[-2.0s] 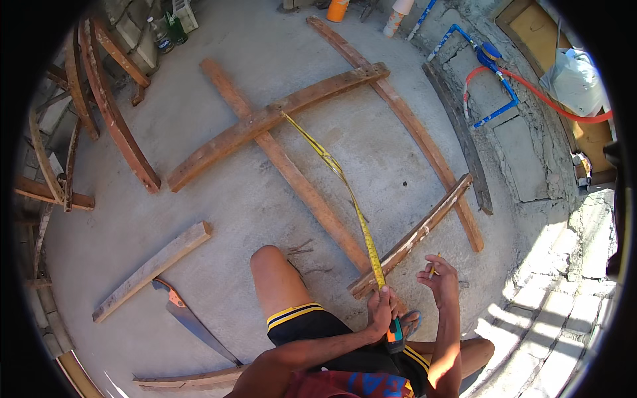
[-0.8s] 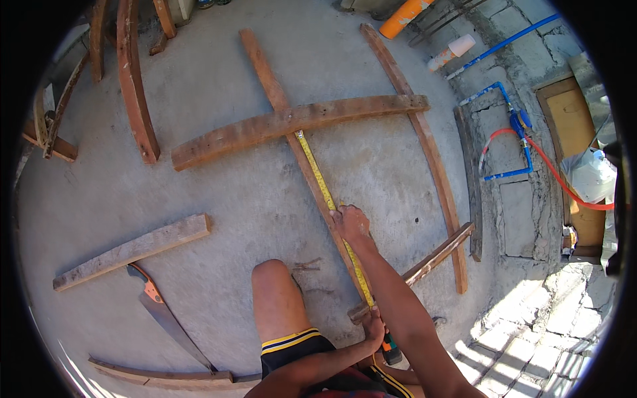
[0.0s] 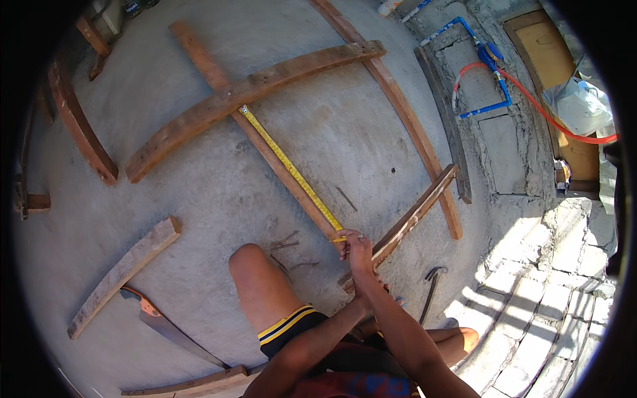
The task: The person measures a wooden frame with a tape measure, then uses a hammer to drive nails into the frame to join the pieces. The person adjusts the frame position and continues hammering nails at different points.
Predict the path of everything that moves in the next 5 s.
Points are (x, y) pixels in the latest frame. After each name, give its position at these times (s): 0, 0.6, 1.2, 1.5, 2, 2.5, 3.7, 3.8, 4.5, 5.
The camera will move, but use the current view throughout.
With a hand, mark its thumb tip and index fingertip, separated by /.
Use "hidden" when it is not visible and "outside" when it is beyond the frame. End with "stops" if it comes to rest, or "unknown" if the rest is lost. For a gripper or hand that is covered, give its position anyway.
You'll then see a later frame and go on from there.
tape measure with yellow blade: hidden hidden hidden hidden (380, 304) (378, 305) (378, 305) (378, 303) (418, 284) (456, 248)
short yellow pencil: (341, 239) (346, 241) (345, 241) (344, 242) (342, 243) (344, 243) (346, 243) (348, 242) (394, 183) (419, 148)
right hand: (349, 233)/(339, 235) (336, 235)/(336, 233) (336, 235)/(338, 234) (337, 234)/(338, 235) (336, 236)/(336, 236) (337, 234)/(338, 236) (338, 236)/(337, 238) (341, 230)/(340, 232) (452, 173)/(446, 180) (413, 152)/(415, 148)

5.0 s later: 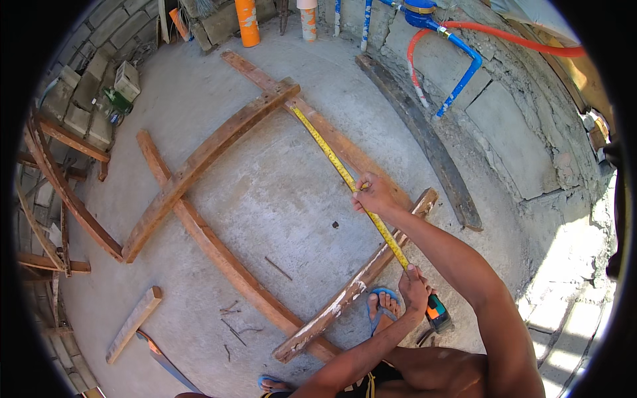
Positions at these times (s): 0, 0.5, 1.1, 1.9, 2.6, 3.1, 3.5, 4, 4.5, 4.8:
tape measure with yellow blade: (437, 312) (464, 265) (455, 265) (457, 260) (439, 258) (441, 258) stops
short yellow pencil: (362, 187) (362, 150) (362, 154) (365, 148) (398, 165) (401, 178) (401, 181) (398, 185) (399, 188) (404, 184)
left hand: (410, 263)/(420, 274) (429, 217)/(441, 225) (421, 225)/(432, 233) (420, 222)/(433, 228) (415, 210)/(423, 217) stops
right hand: (353, 195)/(357, 188) (364, 154)/(358, 152) (362, 158)/(357, 155) (361, 153)/(361, 148) (393, 169)/(389, 171) (394, 180)/(395, 180) (393, 183)/(395, 183) (392, 186)/(394, 183) (394, 188)/(396, 186) (397, 180)/(399, 180)

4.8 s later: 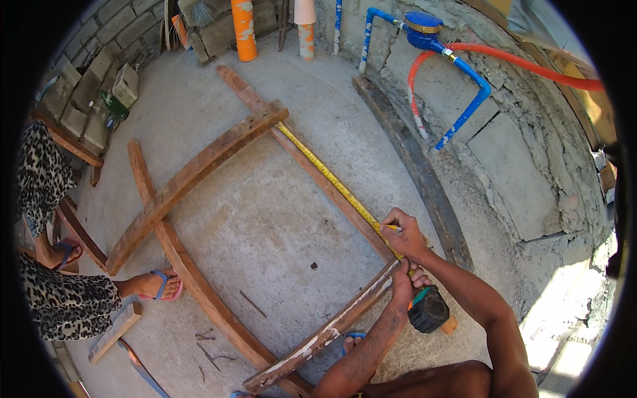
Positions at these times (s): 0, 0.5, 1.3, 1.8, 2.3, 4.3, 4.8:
tape measure with yellow blade: (428, 309) (269, 397) (201, 366) (191, 356) stops
short yellow pencil: (391, 227) (445, 250) hidden hidden hidden hidden hidden
wooden plank with white paint patches: (338, 323) (338, 323) (317, 334) (294, 307) (286, 301) (309, 288) (309, 288)
left hand: (403, 255)/(413, 265) (252, 349)/(269, 366) (209, 327)/(212, 319) (174, 349)/(166, 343) (237, 357)/(223, 340) (263, 342)/(252, 345) (303, 281)/(294, 283)
right hand: (384, 222)/(386, 222) (428, 251)/(433, 244) (350, 287)/(353, 286) (335, 269)/(338, 268) (326, 264)/(328, 265) unknown

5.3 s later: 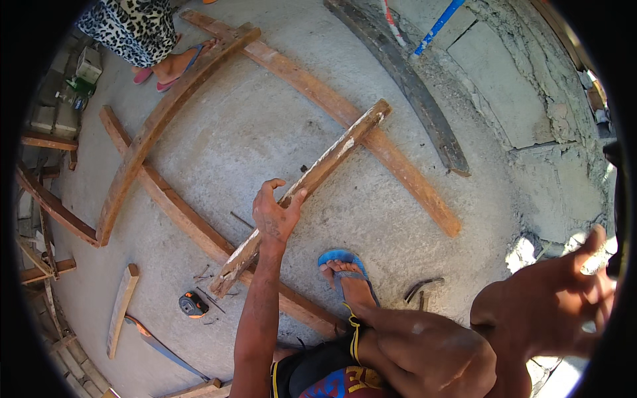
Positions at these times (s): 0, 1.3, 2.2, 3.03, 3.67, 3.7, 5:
wooden plank with white paint patches: (301, 189) (322, 206) (316, 195) (316, 195) (316, 201) (316, 202) (314, 196)
claw hammer: (422, 294) (397, 79) (435, 168) (588, 194) (589, 188) (582, 176) (608, 174)
left hand: (302, 195)/(282, 187) (333, 197)/(315, 191) (330, 193)/(308, 184) stops
right hand: (517, 355)/(598, 313) (408, 104)/(419, 107) (423, 181)/(417, 191) (606, 237)/(578, 192) unknown

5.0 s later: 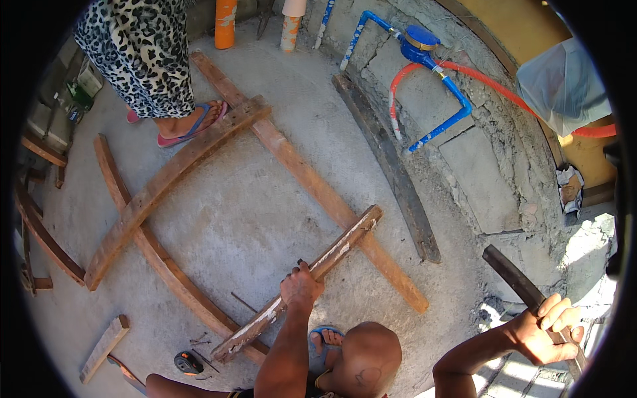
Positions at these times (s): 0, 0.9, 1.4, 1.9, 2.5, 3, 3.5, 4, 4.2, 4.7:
wooden plank with white paint patches: (304, 279) (302, 281) (301, 281) (303, 279) (302, 278) (302, 276) (301, 278) (301, 278) (299, 277) (294, 289)
claw hammer: (542, 308) (530, 304) (526, 288) (477, 262) (534, 303) (520, 297) (492, 243) (434, 255) (534, 306) (526, 279)
left hand: (320, 279)/(303, 270) (319, 279)/(305, 267) (318, 276)/(306, 265) (318, 277)/(308, 265) (318, 273)/(309, 263) (316, 272)/(309, 260) (316, 269)/(310, 258) (318, 268)/(308, 255) (316, 267)/(306, 254) (314, 282)/(302, 267)
right hand: (563, 337)/(552, 320) (511, 310)/(499, 302) (497, 307)/(484, 293) (444, 297)/(439, 301) (500, 310)/(488, 303) (475, 303)/(469, 299) (470, 288)/(457, 281) (430, 294)/(422, 300) (511, 314)/(497, 282) (490, 297)/(469, 285)

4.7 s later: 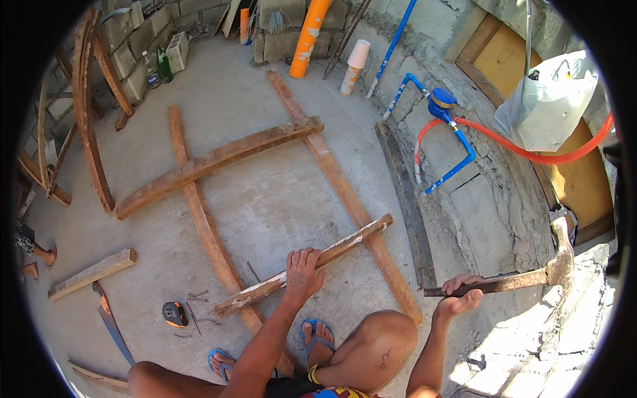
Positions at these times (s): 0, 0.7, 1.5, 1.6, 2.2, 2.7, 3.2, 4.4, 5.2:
wooden plank with white paint patches: (307, 266) (294, 269) (294, 269) (294, 269) (289, 262) (293, 261) (298, 260) (295, 256) (288, 260)
claw hammer: (508, 283) (485, 262) (400, 299) (393, 292) (321, 341) (312, 353) (281, 358) (430, 320) (395, 296)
left hand: (323, 270)/(318, 252) (295, 349)/(271, 345) (287, 352)/(264, 345) (294, 346)/(270, 340) (231, 283)/(235, 290) (239, 284)/(244, 293) (236, 281)/(243, 293) (236, 283)/(237, 299) (238, 284)/(243, 294)
right hand: (473, 296)/(456, 288) (468, 270)/(469, 282) (401, 285)/(405, 294) (394, 282)/(399, 290) (318, 332)/(324, 337) (308, 375)/(312, 377) (292, 375)/(299, 364) (433, 305)/(433, 310) (399, 280)/(391, 281)

